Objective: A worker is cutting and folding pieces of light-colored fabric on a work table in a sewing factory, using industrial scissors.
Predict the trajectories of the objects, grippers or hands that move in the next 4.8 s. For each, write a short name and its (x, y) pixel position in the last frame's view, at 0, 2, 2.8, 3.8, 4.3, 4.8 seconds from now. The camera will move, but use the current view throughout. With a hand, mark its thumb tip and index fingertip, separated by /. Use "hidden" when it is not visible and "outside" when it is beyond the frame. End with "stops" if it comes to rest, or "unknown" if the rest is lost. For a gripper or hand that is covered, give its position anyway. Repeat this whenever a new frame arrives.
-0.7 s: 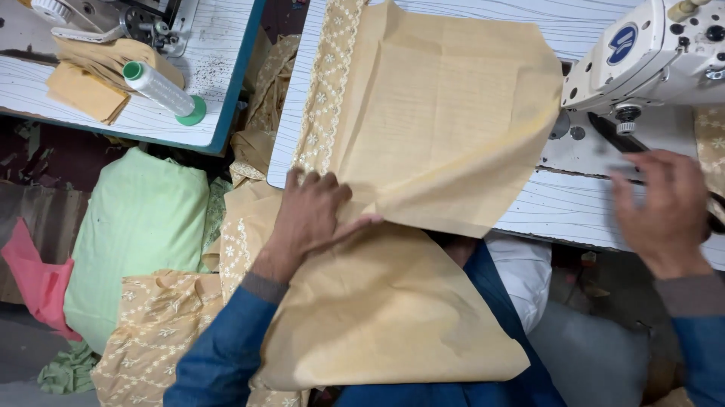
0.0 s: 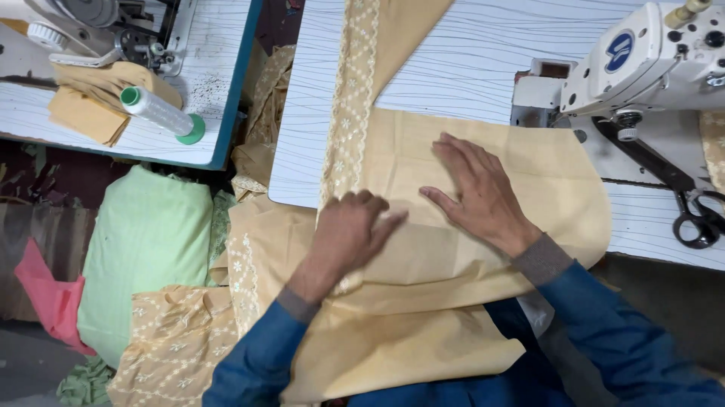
beige fabric with embroidered lace border: (436, 192) (412, 150) (445, 174) (452, 176) stops
large black scissors: (673, 177) (673, 177) (673, 177) (673, 177) (641, 186) (611, 195)
left hand: (399, 218)/(383, 199) (327, 100)/(318, 77) (409, 221)/(382, 170) (398, 197)/(383, 157) (402, 192)/(393, 172) (391, 187)/(394, 174)
right hand: (424, 192)/(431, 159) outside (454, 249)/(447, 193) (678, 210)/(686, 186) unknown

